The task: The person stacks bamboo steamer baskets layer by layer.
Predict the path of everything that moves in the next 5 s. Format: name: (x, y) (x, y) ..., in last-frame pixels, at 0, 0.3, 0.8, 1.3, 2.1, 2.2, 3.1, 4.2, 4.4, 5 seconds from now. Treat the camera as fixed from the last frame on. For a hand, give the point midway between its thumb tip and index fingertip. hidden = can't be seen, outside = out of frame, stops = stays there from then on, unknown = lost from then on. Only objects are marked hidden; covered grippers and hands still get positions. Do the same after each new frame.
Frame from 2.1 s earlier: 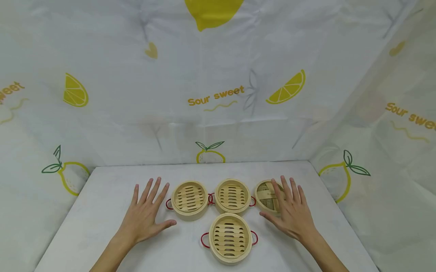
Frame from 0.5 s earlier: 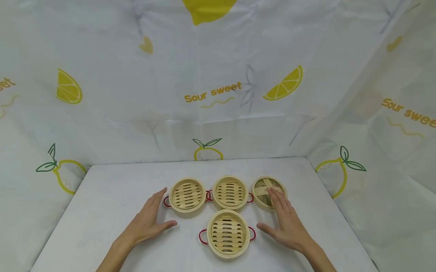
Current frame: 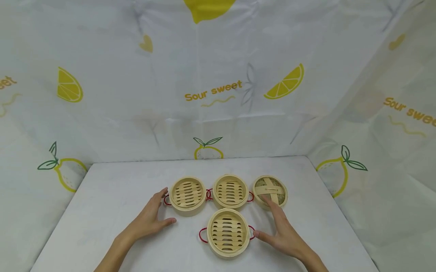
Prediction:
bamboo steamer basket with red handles: (228, 233) (228, 233) (228, 233) (228, 233) (227, 232) (227, 232) (227, 231) (227, 222) (226, 220) (221, 215)
left hand: (176, 205) (177, 206) (180, 203) (182, 201) stops
right hand: (262, 215) (258, 219) (249, 226) (243, 228) (240, 232) (240, 231) (237, 231) (238, 222) (236, 220) (232, 216)

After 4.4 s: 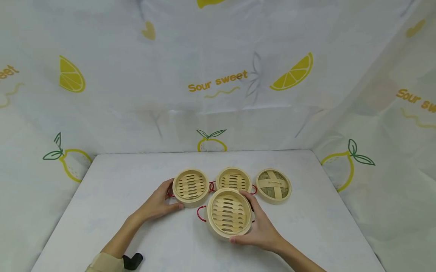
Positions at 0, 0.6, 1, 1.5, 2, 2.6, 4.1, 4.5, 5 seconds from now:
bamboo steamer basket with red handles: (229, 213) (224, 208) (221, 200) (217, 195) (213, 192) (210, 190) (201, 181) (197, 180) (193, 180)
right hand: (239, 214) (235, 210) (231, 202) (226, 197) (222, 194) (220, 190) (211, 181) (207, 180) (203, 180)

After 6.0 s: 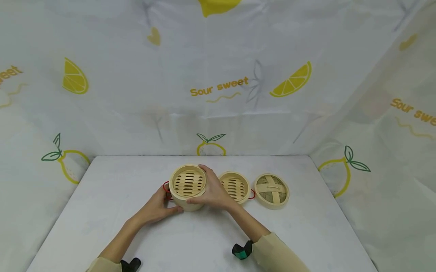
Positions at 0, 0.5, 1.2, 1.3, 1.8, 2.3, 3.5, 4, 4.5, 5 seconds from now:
right hand: (198, 182) (197, 182) (198, 182) (198, 182) (198, 182) (203, 180) (231, 179) (235, 185) (238, 188) (238, 189)

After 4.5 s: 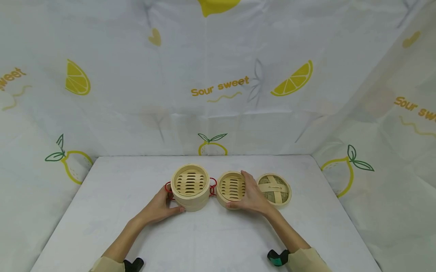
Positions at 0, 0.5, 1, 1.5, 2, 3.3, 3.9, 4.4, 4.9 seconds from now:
bamboo steamer basket with red handles: (233, 189) (232, 189) (233, 188) (233, 188) (237, 188) hidden (241, 180) (238, 179) (232, 179)

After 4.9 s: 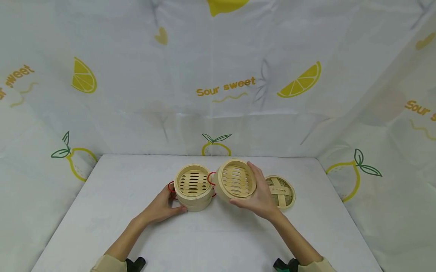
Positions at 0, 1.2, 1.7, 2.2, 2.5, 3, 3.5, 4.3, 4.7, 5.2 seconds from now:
bamboo steamer basket with red handles: (236, 181) (227, 178) (223, 177) (219, 178) (216, 178) (210, 177) (206, 176) (201, 173) (197, 173) (195, 175)
right hand: (244, 182) (234, 180) (231, 179) (227, 179) (224, 180) (218, 179) (216, 178) (208, 175) (204, 175) (203, 176)

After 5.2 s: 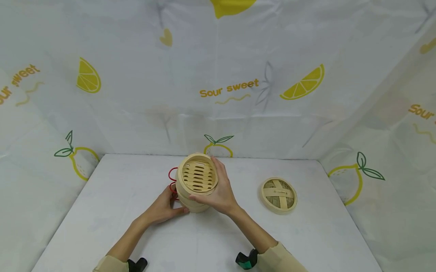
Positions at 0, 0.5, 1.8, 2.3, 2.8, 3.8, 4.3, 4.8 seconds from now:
right hand: (205, 177) (203, 177) (199, 177) (199, 177) (200, 177) (209, 177) (226, 177) (244, 180)

